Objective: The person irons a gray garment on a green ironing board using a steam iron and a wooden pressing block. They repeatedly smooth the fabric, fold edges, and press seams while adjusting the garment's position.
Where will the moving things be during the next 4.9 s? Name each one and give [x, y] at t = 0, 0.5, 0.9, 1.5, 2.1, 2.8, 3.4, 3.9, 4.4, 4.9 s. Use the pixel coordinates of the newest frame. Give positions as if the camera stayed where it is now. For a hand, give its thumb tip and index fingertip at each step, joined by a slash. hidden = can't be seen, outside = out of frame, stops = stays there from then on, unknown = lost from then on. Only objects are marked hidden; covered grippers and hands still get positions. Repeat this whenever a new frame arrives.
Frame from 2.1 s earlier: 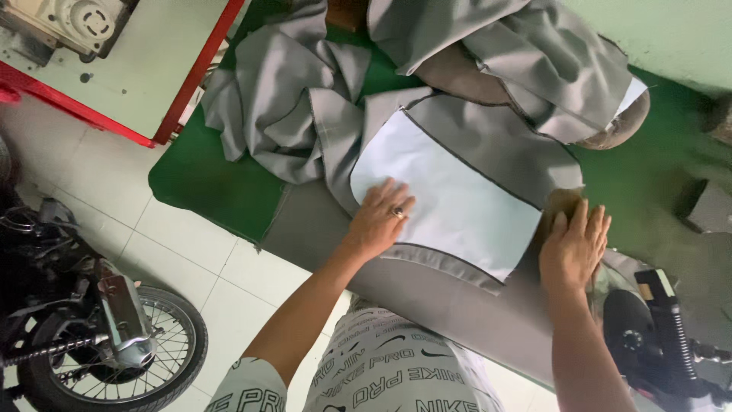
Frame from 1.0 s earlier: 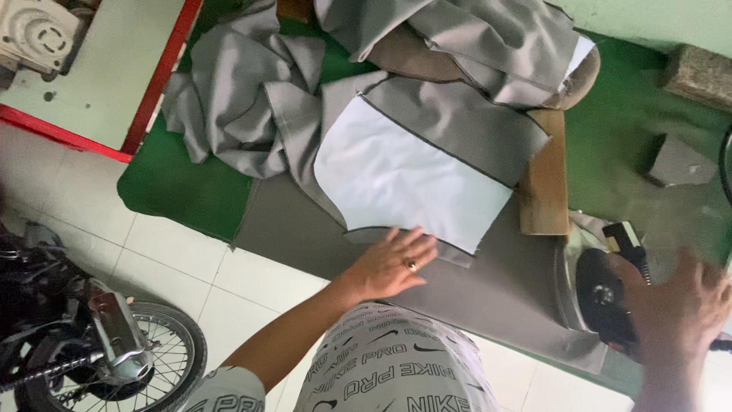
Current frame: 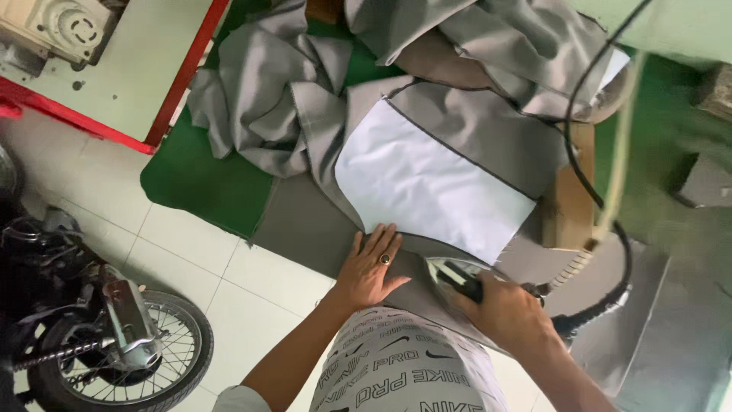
steam iron with black handle: [483, 300] [441, 259] [419, 248] [391, 235] [394, 236] [436, 255] [467, 282] [439, 269] [416, 261] [419, 267]
left hand: [409, 280]/[401, 236] [378, 261]/[359, 222] [321, 231]/[308, 212] [301, 220]/[294, 207] [322, 244]/[316, 231] [372, 264]/[358, 236] [371, 233]/[322, 201] [371, 228]/[319, 197] [318, 225]/[303, 215] [325, 182]/[313, 188]
right hand: [446, 291]/[482, 293] [408, 263]/[436, 255] [386, 256]/[416, 242] [349, 240]/[380, 229] [350, 237]/[382, 225] [403, 249]/[437, 237] [436, 269]/[470, 272] [399, 265]/[437, 273] [374, 262]/[409, 256] [380, 270]/[420, 271]

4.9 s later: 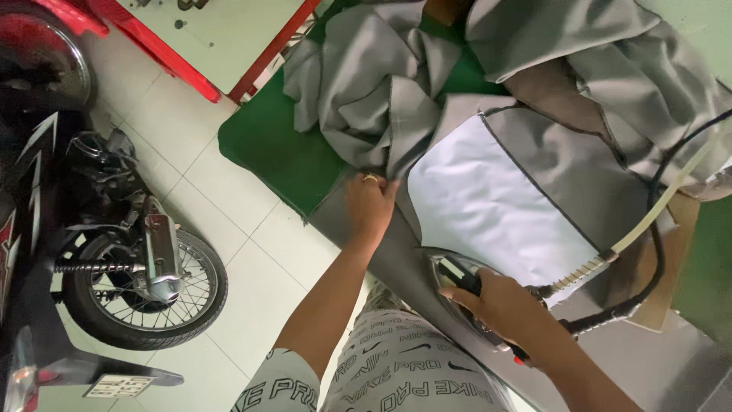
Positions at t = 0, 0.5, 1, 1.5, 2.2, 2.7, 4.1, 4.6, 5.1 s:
steam iron with black handle: [486, 300] [474, 291] [463, 280] [453, 272] [525, 328] [549, 341] [555, 344] [583, 379] [587, 387]
wooden pressing block: [660, 263] [660, 263] [660, 263] [660, 263] [660, 263] [660, 263] [439, 252] [469, 272] [462, 267]
left hand: [398, 183]/[384, 186] [390, 184]/[381, 189] [397, 178]/[388, 182] [373, 212]/[367, 217] [456, 233]/[453, 224] [542, 238]/[548, 229] [448, 288]/[479, 256] [477, 311]/[514, 279] [470, 304]/[508, 274]
right hand: [443, 290]/[480, 302] [433, 284]/[465, 288] [416, 271]/[450, 277] [407, 258]/[439, 264] [480, 309]/[505, 327] [503, 313]/[526, 334] [520, 322]/[544, 340] [549, 361]/[573, 384] [560, 377]/[599, 388]

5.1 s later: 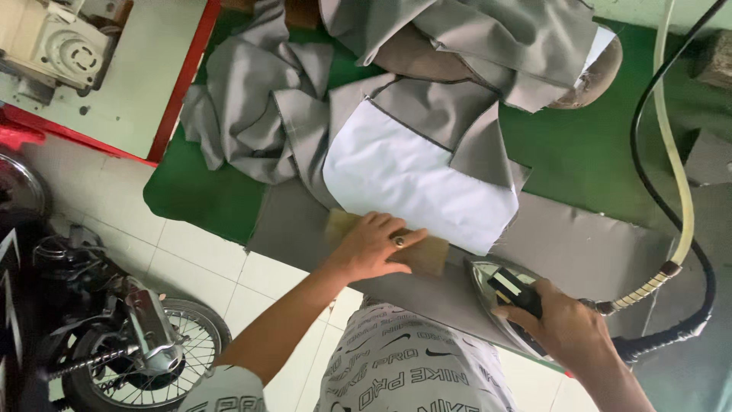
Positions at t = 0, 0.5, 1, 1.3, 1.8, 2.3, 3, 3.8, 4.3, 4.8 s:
steam iron with black handle: [528, 311] [477, 283] [418, 259] [405, 251] [393, 245] [449, 273] [458, 275] [394, 253] [377, 247] [439, 268]
wooden pressing block: [387, 241] [336, 238] [288, 225] stops
left hand: [409, 273]/[427, 233] [363, 262]/[368, 221] [324, 232]/[305, 195] [319, 230]/[298, 193] [306, 217]/[298, 194] [305, 217]/[297, 194] [307, 216]/[299, 194] [308, 217]/[299, 194] [310, 218]/[299, 194] [318, 230]/[301, 191]
right hand: [501, 311]/[542, 308] [431, 284]/[469, 279] [378, 267]/[418, 259] [365, 262]/[398, 245] [356, 255]/[385, 242] [416, 262]/[454, 262] [421, 275]/[458, 272] [356, 259]/[384, 249] [334, 251]/[363, 247] [400, 264]/[433, 265]

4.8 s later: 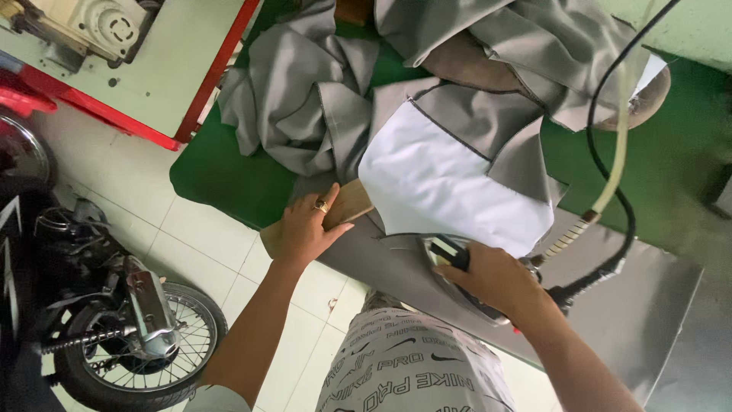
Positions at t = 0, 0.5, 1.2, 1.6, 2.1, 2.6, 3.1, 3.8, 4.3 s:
steam iron with black handle: [477, 275] [512, 293] [552, 323] [563, 333] [595, 347] [581, 337] [529, 294] [447, 253] [430, 240]
wooden pressing block: [317, 219] [381, 238] [429, 247] [443, 252] [468, 263] [415, 243] [379, 234] [326, 218] [324, 217]
left hand: [349, 226]/[336, 185] [399, 265]/[421, 231] [446, 277]/[472, 241] [459, 284]/[488, 249] [477, 298]/[512, 268] [432, 277]/[458, 241] [400, 259]/[415, 220] [358, 229]/[347, 187] [357, 227]/[343, 186]
right hand: [438, 267]/[469, 271] [476, 277]/[506, 284] [515, 310]/[547, 319] [533, 322]/[563, 330] [566, 335]/[586, 336] [551, 323]/[576, 326] [487, 283]/[521, 291] [421, 260]/[433, 247] [403, 232]/[426, 226]

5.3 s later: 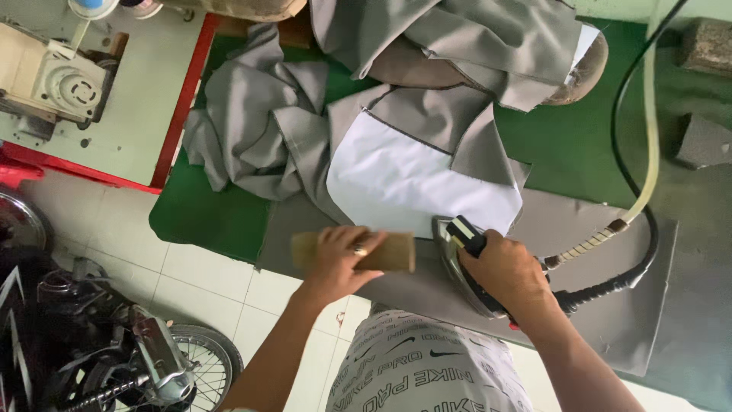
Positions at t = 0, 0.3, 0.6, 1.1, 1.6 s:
steam iron with black handle: [483, 265] [495, 272] [505, 277] [539, 300] [585, 300]
wooden pressing block: [352, 252] [375, 247] [389, 248] [421, 255] [429, 255]
left hand: [381, 272]/[382, 229] [397, 275]/[413, 239] [411, 275]/[428, 241] [442, 283]/[462, 244] [451, 284]/[470, 243]
right hand: [461, 253]/[487, 245] [473, 261]/[500, 255] [481, 268]/[506, 261] [516, 286]/[539, 284] [558, 276]/[580, 281]

